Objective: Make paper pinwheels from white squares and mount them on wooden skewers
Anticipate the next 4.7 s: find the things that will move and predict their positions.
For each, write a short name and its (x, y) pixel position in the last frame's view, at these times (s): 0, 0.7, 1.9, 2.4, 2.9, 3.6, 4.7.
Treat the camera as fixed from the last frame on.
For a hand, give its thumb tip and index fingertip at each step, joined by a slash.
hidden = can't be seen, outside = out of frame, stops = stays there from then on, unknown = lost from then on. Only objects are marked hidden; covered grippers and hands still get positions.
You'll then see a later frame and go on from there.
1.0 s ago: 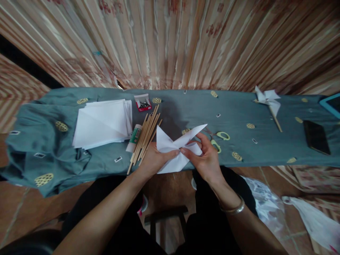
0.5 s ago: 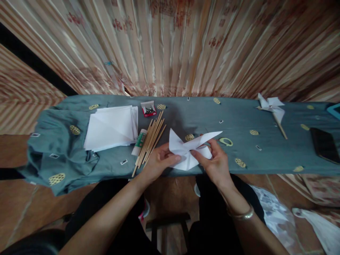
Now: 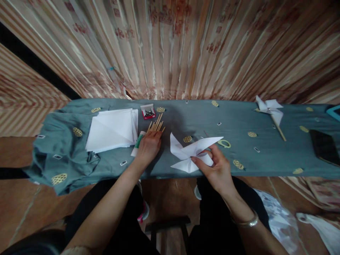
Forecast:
white paper pinwheel head: (191, 156) (188, 167) (197, 177) (199, 182) (208, 178) (186, 166) (169, 158)
single wooden skewer: hidden (168, 153) (186, 170) (173, 163) (70, 139) (86, 149) (28, 153)
left hand: (159, 139)/(162, 134) (179, 147)/(178, 144) (192, 171)/(195, 169) (180, 162)/(184, 158) (96, 139)/(102, 133) (111, 144)/(114, 134) (73, 145)/(76, 122)
right hand: (192, 158)/(197, 149) (191, 169)/(195, 151) (208, 177)/(206, 165) (207, 183)/(203, 168) (211, 182)/(227, 156) (187, 166)/(189, 156) (170, 159)/(173, 148)

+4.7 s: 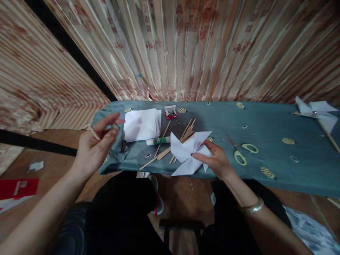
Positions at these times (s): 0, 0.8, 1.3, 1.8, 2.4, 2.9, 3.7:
white paper pinwheel head: (190, 154) (233, 156) (228, 160) (213, 177) (218, 186) (218, 186) (212, 179)
single wooden skewer: (96, 135) (176, 158) (179, 163) (192, 160) (201, 170) (204, 171) (205, 172)
bunch of wooden skewers: (175, 144) (171, 137) stops
left hand: (121, 132)/(122, 116) (185, 147)/(179, 132) (178, 136)/(188, 144) (203, 157)/(202, 156) (211, 170)/(208, 172) (214, 173)/(210, 171) (212, 175)/(209, 173)
right hand: (192, 155)/(194, 145) (233, 153)/(232, 146) (231, 158)/(228, 148) (217, 183)/(215, 172) (227, 188)/(222, 177) (226, 187)/(222, 178) (224, 179)/(224, 171)

